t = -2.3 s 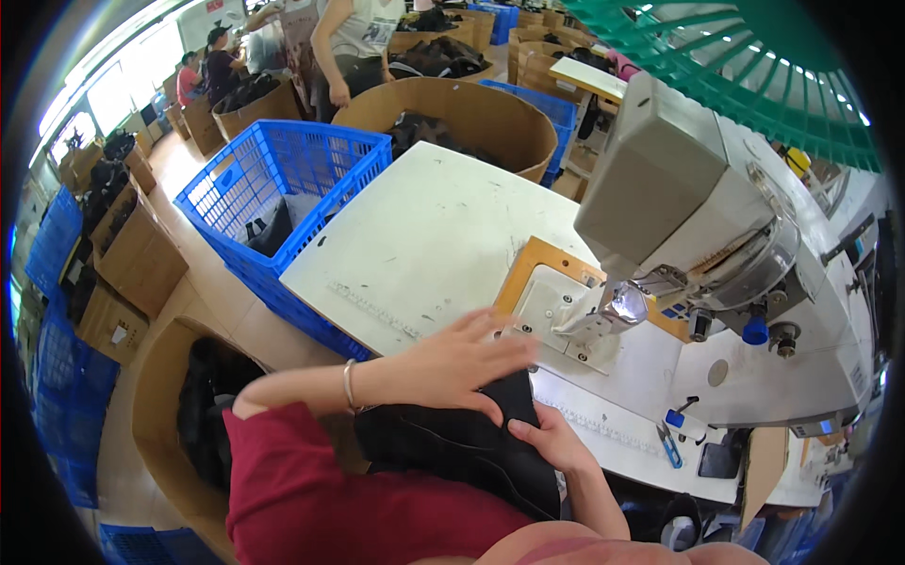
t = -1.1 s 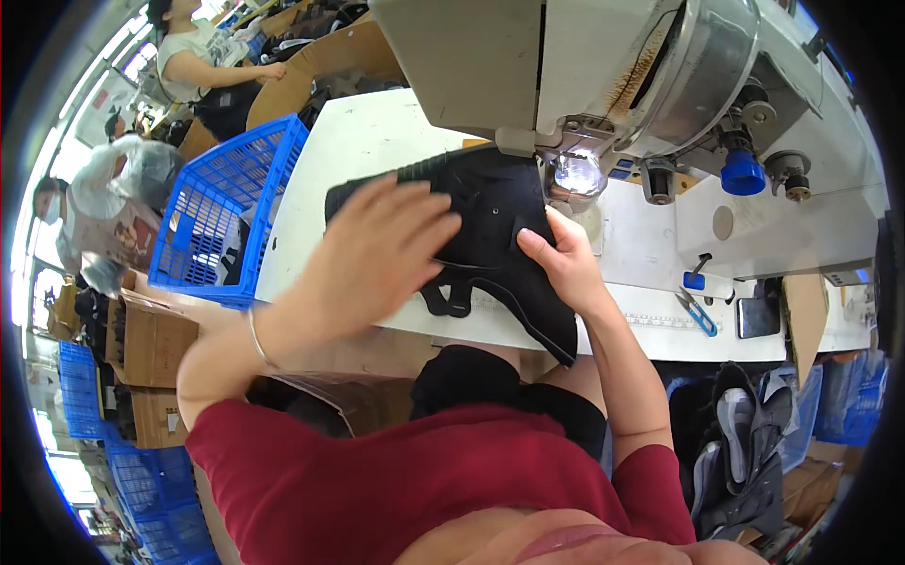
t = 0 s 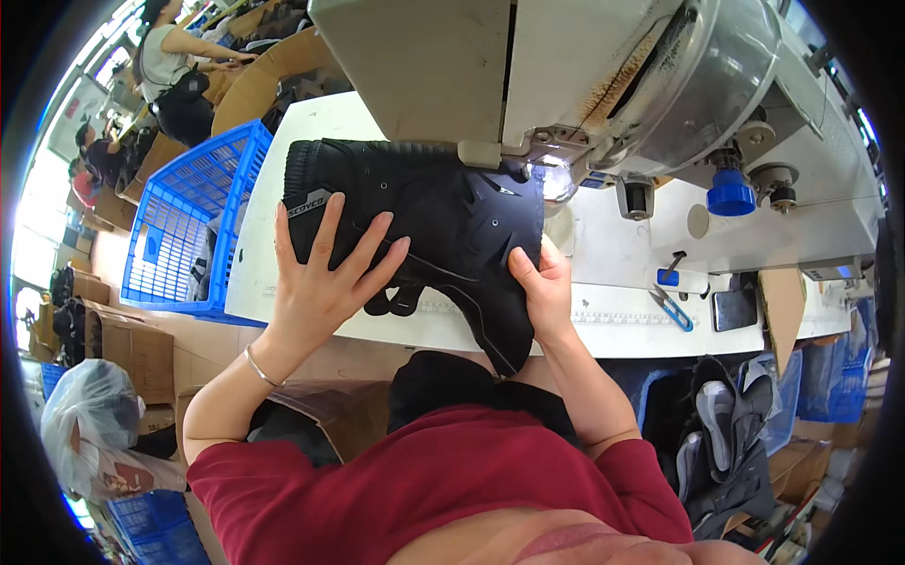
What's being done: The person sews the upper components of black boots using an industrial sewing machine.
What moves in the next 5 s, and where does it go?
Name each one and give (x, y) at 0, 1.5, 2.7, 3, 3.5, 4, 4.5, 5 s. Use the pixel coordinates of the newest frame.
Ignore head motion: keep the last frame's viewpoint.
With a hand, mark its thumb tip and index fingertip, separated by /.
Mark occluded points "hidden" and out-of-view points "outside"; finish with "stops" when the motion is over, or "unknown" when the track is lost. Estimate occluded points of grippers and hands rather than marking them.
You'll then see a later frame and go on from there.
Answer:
black boot upper: (431, 226) (444, 199) (447, 200) (433, 208) (437, 212) (443, 207) (461, 204) (455, 207)
left hand: (363, 266)/(398, 240) (354, 179)/(402, 155) (348, 168)/(400, 149) (327, 207)/(400, 184) (332, 217)/(400, 190) (340, 209)/(399, 182) (348, 168)/(405, 144) (357, 151)/(403, 129)
right hand: (512, 249)/(502, 227) (528, 236)/(506, 243) (514, 233)/(495, 244) (514, 282)/(498, 297) (521, 278)/(507, 294) (527, 274)/(515, 298) (530, 227)/(511, 239) (526, 207)/(510, 213)

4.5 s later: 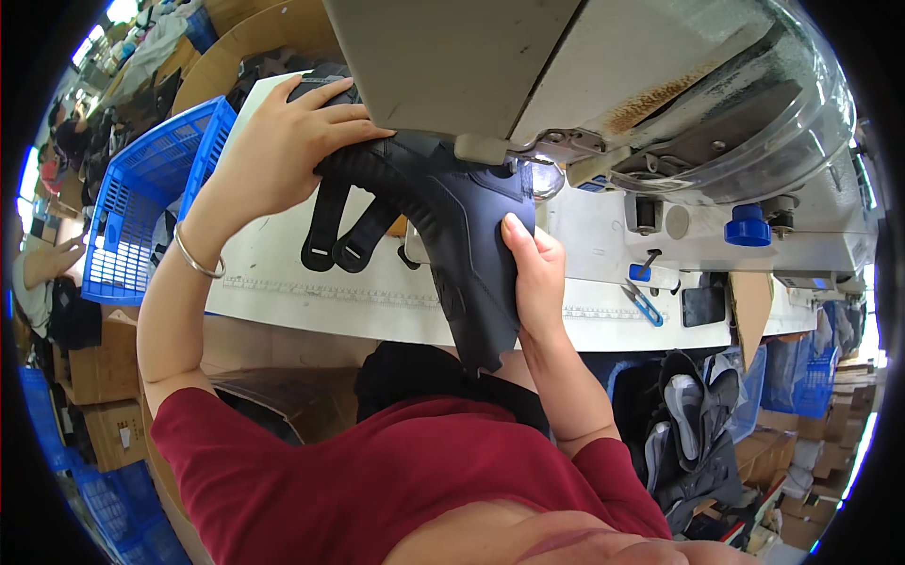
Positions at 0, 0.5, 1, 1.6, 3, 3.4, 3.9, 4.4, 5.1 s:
black boot upper: (438, 191) (432, 193) (427, 252) (377, 367) (397, 229) (395, 245) (397, 227) (399, 199) (422, 142)
left hand: (317, 148)/(381, 124) (327, 130)/(378, 108) (274, 301)/(305, 247) (364, 266)/(381, 237) (368, 298)/(390, 264) (382, 312)/(396, 282) (378, 300)/(401, 272) (385, 260)/(402, 233) (404, 183)/(416, 141)
right hand: (509, 218)/(489, 229) (506, 197)/(489, 202) (480, 282)/(479, 249) (430, 327)/(423, 297) (506, 200)/(497, 191) (504, 212)/(494, 204) (493, 283)/(486, 283) (501, 240)/(492, 247) (567, 233)/(554, 225)

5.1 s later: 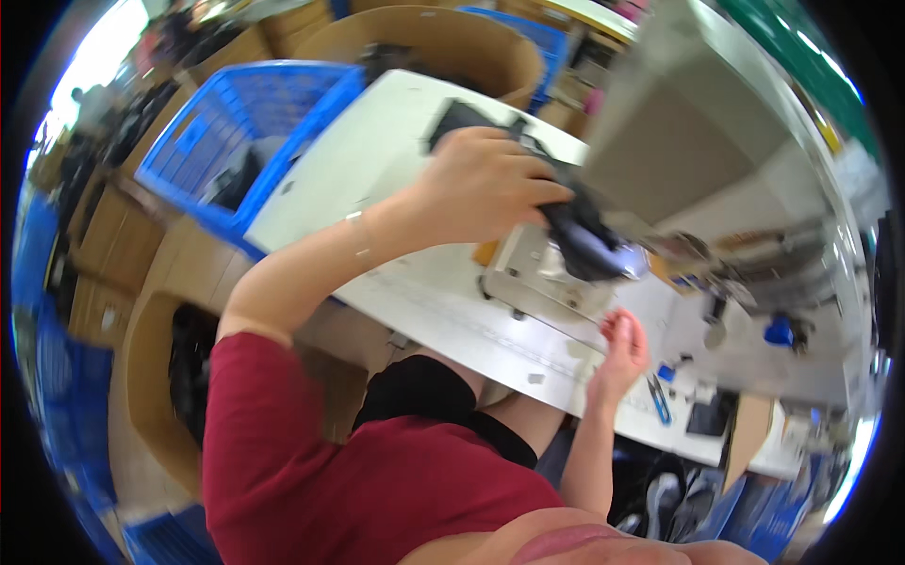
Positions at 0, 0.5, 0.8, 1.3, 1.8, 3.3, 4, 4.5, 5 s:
black boot upper: (559, 198) (511, 205) (204, 234) (183, 366) (183, 366) (183, 366) hidden hidden hidden
black boot upper: hidden (270, 171) (270, 171) (270, 171) (270, 171) (265, 142) (337, 151) (380, 314) (455, 397)
black boot upper: (236, 181) (236, 181) (236, 181) (236, 181) (235, 176) (222, 157) (261, 162) (312, 143) (391, 159)
left hand: (534, 224)/(558, 195) (481, 197)/(498, 185) (185, 300)/(167, 265) (225, 241)/(225, 238) (274, 143)/(272, 138) (259, 141)/(263, 136) (341, 103)/(331, 91) (415, 132)/(397, 146) (390, 274)/(412, 257)
right hand: (627, 320)/(619, 310) (653, 251)/(639, 232) (656, 262)/(644, 240) (459, 271)/(462, 251) (344, 176)/(338, 165) (336, 182)/(330, 173) (429, 205)/(429, 153) (499, 259)/(501, 253) (581, 387)/(581, 378)

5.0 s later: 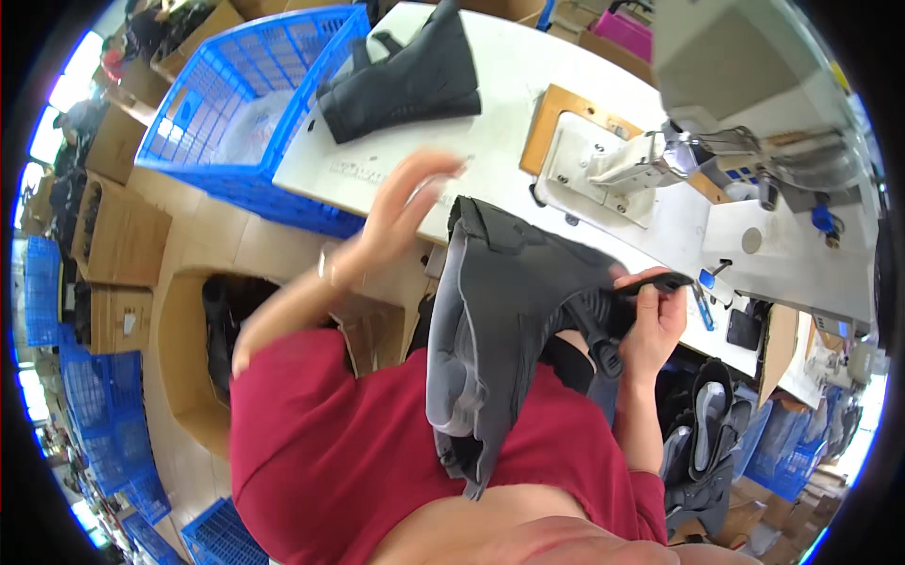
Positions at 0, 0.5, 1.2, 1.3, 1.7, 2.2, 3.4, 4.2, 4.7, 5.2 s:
black boot upper: (512, 311) (526, 292) (549, 272) (547, 272) (542, 282) (571, 242) stops
left hand: (439, 190)/(457, 170) (584, 286)/(563, 255) (595, 222)/(561, 224) (589, 239)/(560, 238) (587, 256)/(564, 242) (615, 168)/(580, 166) (636, 152)/(621, 141) (635, 143)/(635, 129) (646, 144)/(642, 135) (647, 145)/(644, 138)
right hand: (643, 279)/(640, 270) (542, 293)/(537, 286) (701, 293)/(713, 278) (692, 261)/(696, 242) (615, 217)/(583, 234) (678, 200)/(681, 198) (659, 174)/(656, 155) (655, 169)/(659, 151) (659, 176)/(663, 159) (660, 166)/(666, 150)

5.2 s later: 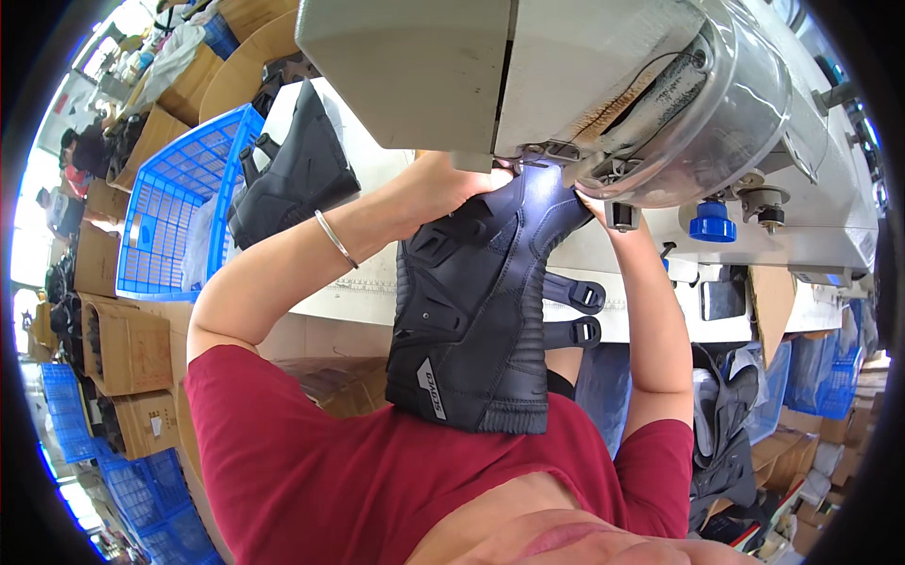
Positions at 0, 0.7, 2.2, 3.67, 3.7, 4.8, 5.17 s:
black boot upper: (474, 297) (485, 294) (498, 289) (489, 282) (488, 281) (537, 273) (548, 271)
left hand: (509, 175)/(512, 163) (507, 176)/(509, 161) (507, 188)/(509, 171) (492, 171)/(510, 135) (491, 170)/(509, 135) (502, 162)/(508, 149) (496, 156)/(501, 146)
right hand: (568, 169)/(573, 146) (578, 168)/(585, 142) (545, 358)/(550, 333) (525, 349)/(532, 316) (527, 348)/(534, 315) (605, 301)/(609, 272) (612, 288)/(615, 255)

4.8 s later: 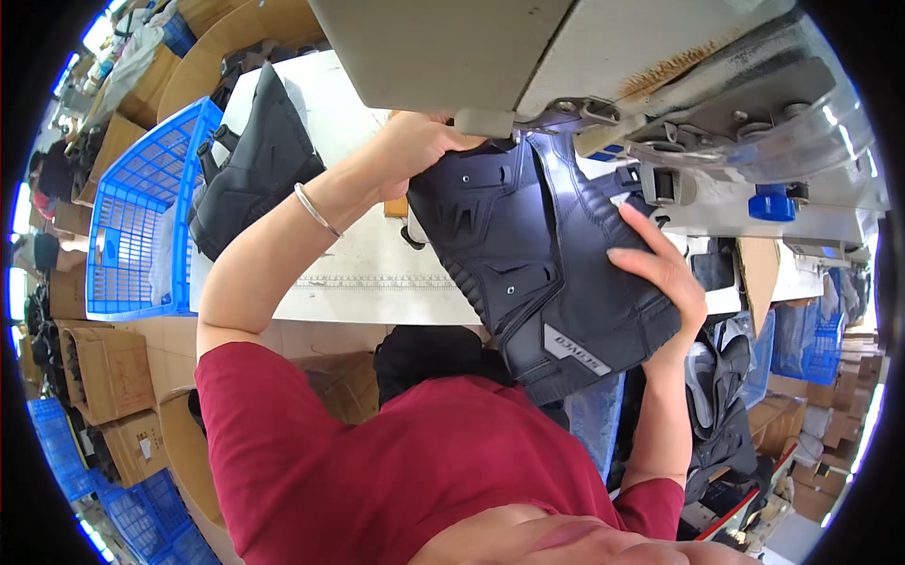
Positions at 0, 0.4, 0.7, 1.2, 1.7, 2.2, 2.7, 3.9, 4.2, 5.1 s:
black boot upper: (537, 254) (549, 252) (551, 236) (559, 224) (559, 210) (563, 204) (556, 186) (552, 180) (560, 183) (552, 183)
left hand: (489, 133)/(494, 120) (482, 128)/(486, 117) (477, 105)/(489, 98) (474, 73)/(490, 87) (481, 68)/(494, 86) (467, 110)/(478, 102) (455, 127)/(471, 132) (461, 134)/(479, 131) (481, 156)/(477, 140) (487, 153)/(481, 133)
right hand: (615, 282)/(619, 250) (620, 268)/(624, 232) (628, 247)/(629, 210) (636, 214)/(635, 176) (598, 329)/(625, 276) (617, 283)/(633, 257) (669, 229)/(673, 196) (689, 179)/(699, 150) (824, 287)/(837, 275) (862, 235)/(857, 221)

